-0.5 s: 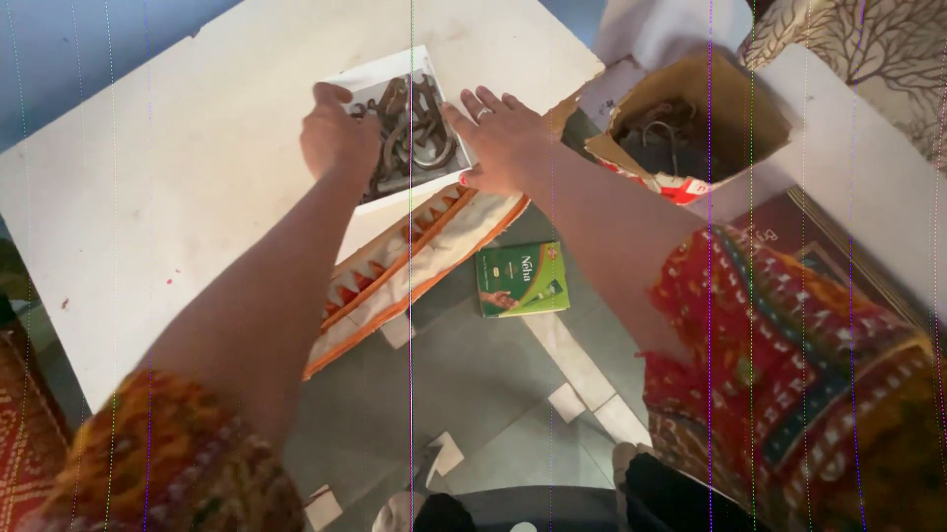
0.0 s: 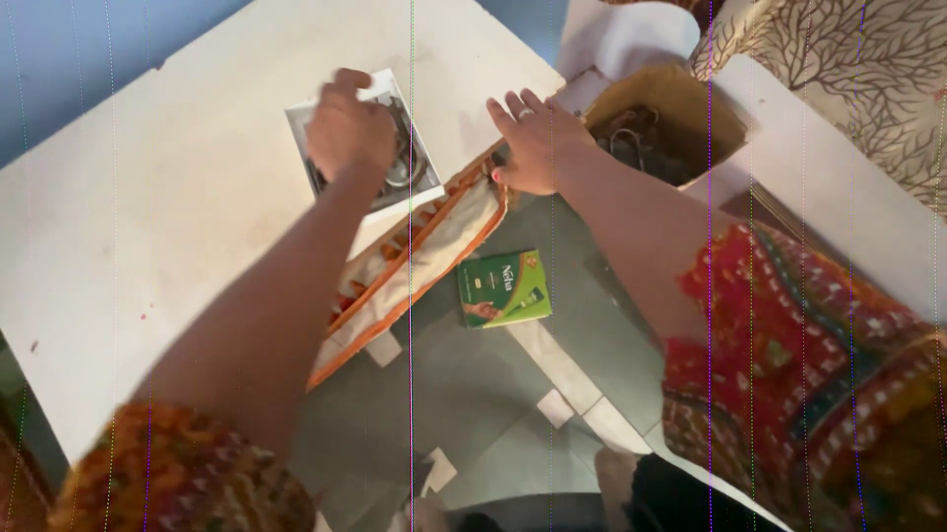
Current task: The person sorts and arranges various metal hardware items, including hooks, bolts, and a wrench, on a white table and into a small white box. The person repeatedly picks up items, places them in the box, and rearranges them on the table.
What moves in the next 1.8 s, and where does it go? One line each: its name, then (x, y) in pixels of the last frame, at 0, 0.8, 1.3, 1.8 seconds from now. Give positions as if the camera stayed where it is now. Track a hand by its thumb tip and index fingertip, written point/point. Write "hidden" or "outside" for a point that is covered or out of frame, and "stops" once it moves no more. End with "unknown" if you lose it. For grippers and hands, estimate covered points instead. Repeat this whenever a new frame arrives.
small white box of metal hooks: (365, 148) (390, 151) (405, 133) (397, 168)
left hand: (376, 108)/(361, 85) (437, 203)/(411, 167) (457, 196)/(432, 155) (435, 170)/(431, 133)
right hand: (498, 176)/(493, 99) (457, 172)/(451, 86) (486, 207)/(474, 132) (547, 192)/(542, 121)

